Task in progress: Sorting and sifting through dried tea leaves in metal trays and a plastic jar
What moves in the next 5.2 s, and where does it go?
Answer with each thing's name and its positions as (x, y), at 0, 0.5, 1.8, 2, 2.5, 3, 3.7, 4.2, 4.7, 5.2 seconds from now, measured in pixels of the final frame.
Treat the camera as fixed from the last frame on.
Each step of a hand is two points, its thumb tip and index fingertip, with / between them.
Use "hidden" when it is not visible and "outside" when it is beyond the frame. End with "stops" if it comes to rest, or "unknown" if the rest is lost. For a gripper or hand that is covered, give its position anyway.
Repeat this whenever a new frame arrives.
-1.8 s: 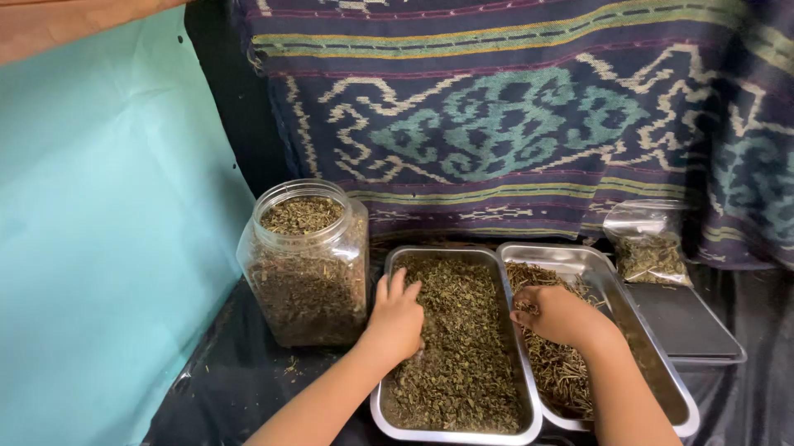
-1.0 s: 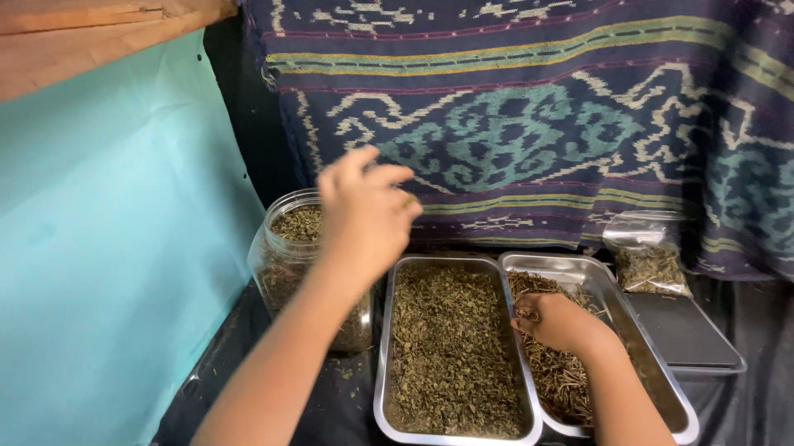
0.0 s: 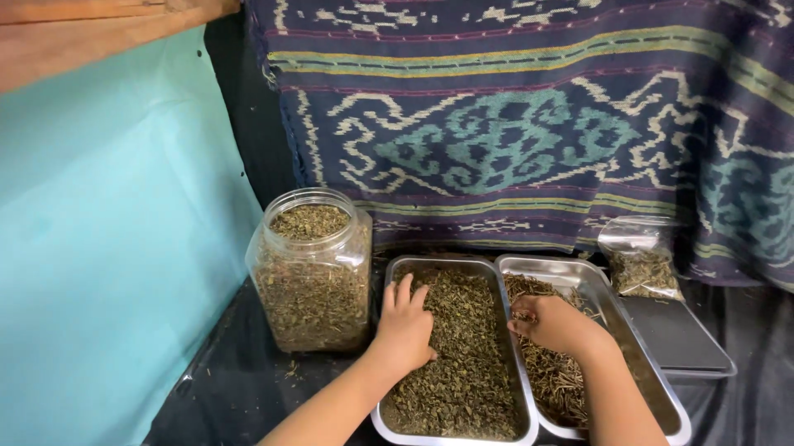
left hand: (436, 360)/(422, 333) (438, 320)/(431, 328) (428, 317)/(427, 322) (434, 366)/(419, 344) (431, 322)/(432, 327) (323, 215)/(316, 211) (458, 313)/(446, 303) (435, 332)/(438, 344) (368, 207)/(358, 206) (344, 196)/(337, 199)
right hand: (510, 324)/(513, 307) (513, 325)/(513, 311) (514, 326)/(512, 313) (510, 325)/(514, 307) (524, 319)/(528, 305) (503, 339)/(506, 314) (488, 360)/(482, 322) (486, 373)/(476, 343) (485, 371)/(476, 347) (484, 370)/(476, 349)

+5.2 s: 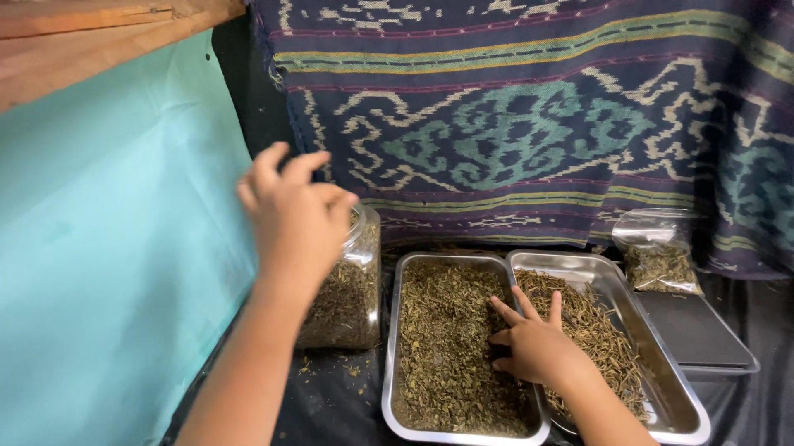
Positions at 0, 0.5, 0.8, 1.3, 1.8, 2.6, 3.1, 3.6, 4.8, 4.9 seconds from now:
left hand: (351, 194)/(344, 197) (435, 354)/(430, 348) (456, 332)/(451, 341) (346, 202)/(334, 197) (377, 224)/(385, 232) (453, 310)/(444, 323) (357, 194)/(353, 190) (406, 219)/(401, 231) (376, 195)/(370, 193) (339, 213)/(328, 221)

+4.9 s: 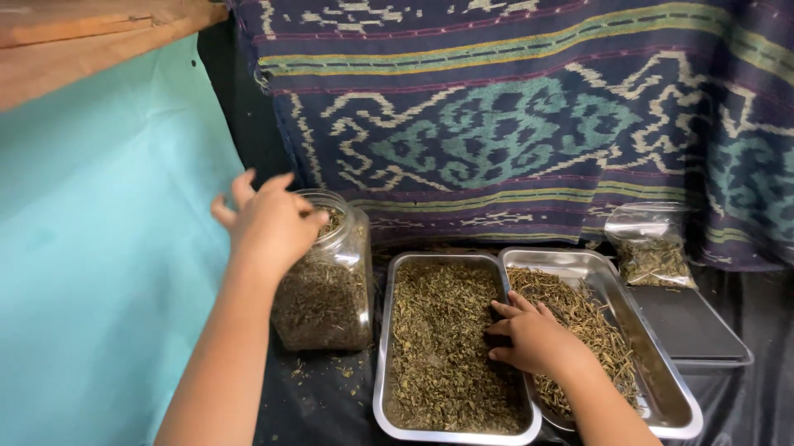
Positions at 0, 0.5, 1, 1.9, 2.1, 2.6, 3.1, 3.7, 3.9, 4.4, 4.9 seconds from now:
left hand: (326, 216)/(316, 224) (439, 283)/(427, 291) (428, 346)/(423, 347) (311, 200)/(326, 211) (319, 204)/(292, 242) (365, 211)/(364, 210) (453, 372)/(430, 349) (457, 298)/(452, 295) (433, 247)/(435, 243) (323, 221)/(312, 199) (442, 343)/(431, 338)

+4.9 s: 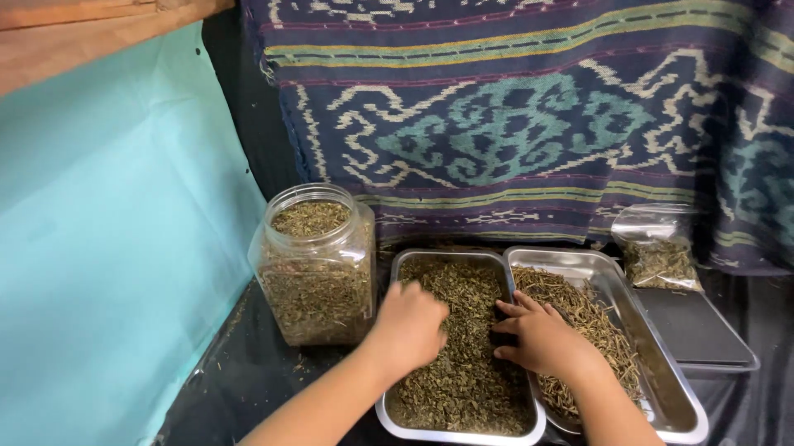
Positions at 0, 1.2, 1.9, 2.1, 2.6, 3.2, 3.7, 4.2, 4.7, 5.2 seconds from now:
left hand: (447, 342)/(435, 337) (338, 209)/(309, 202) (452, 365)/(444, 337) (436, 347)/(436, 348) (394, 215)/(394, 212) (390, 217)/(402, 227) (429, 321)/(423, 285) (427, 301)/(440, 291) (427, 304)/(443, 292) (412, 308)/(440, 284)
right hand: (497, 354)/(491, 330) (496, 355)/(491, 331) (498, 357)/(491, 331) (499, 356)/(493, 330) (497, 356)/(490, 331) (498, 355)/(491, 329) (493, 355)/(489, 322) (490, 327)/(473, 309) (493, 333)/(492, 334) (493, 317)/(463, 302)

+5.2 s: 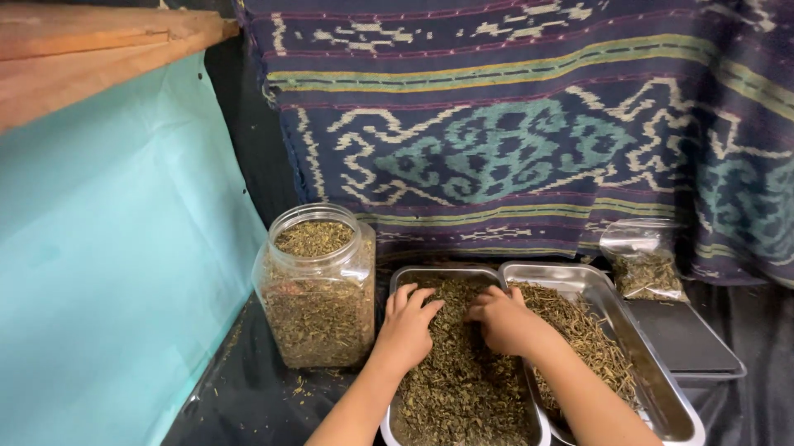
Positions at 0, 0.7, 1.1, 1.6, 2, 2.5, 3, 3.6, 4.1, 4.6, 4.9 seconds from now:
left hand: (414, 326)/(441, 301) (425, 320)/(442, 309) (435, 322)/(440, 313) (429, 318)/(439, 312) (426, 322)/(439, 312) (429, 335)/(438, 320) (439, 327)/(437, 326) (436, 324)/(439, 320) (437, 322)/(439, 317) (417, 322)/(431, 305) (423, 321)/(436, 300)
right hand: (494, 333)/(464, 319) (474, 316)/(474, 317) (484, 320)/(478, 318) (530, 327)/(509, 313) (496, 348)/(470, 329) (494, 345)/(487, 329) (477, 341)/(477, 337) (479, 319)/(467, 307) (489, 320)/(481, 310) (537, 302)/(534, 284) (478, 334)/(469, 325)

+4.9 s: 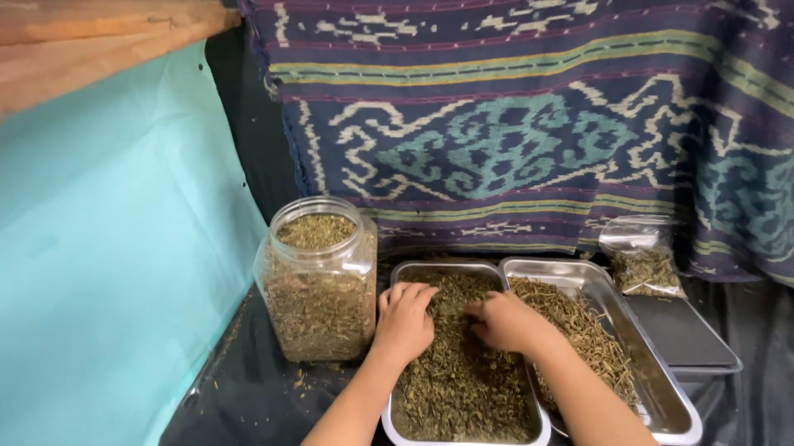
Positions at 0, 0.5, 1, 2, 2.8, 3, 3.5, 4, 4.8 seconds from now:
left hand: (423, 314)/(436, 293) (451, 327)/(442, 307) (438, 321)/(438, 311) (439, 323)/(440, 313) (439, 321)/(440, 313) (439, 321)/(439, 313) (468, 359)/(449, 311) (443, 324)/(441, 302) (437, 313)/(441, 303)
right hand: (478, 328)/(469, 318) (496, 337)/(489, 336) (484, 340)/(484, 335) (480, 333)/(476, 329) (481, 336)/(478, 334) (489, 323)/(486, 320) (528, 308)/(544, 312) (495, 355)/(491, 350) (531, 309)/(527, 289)

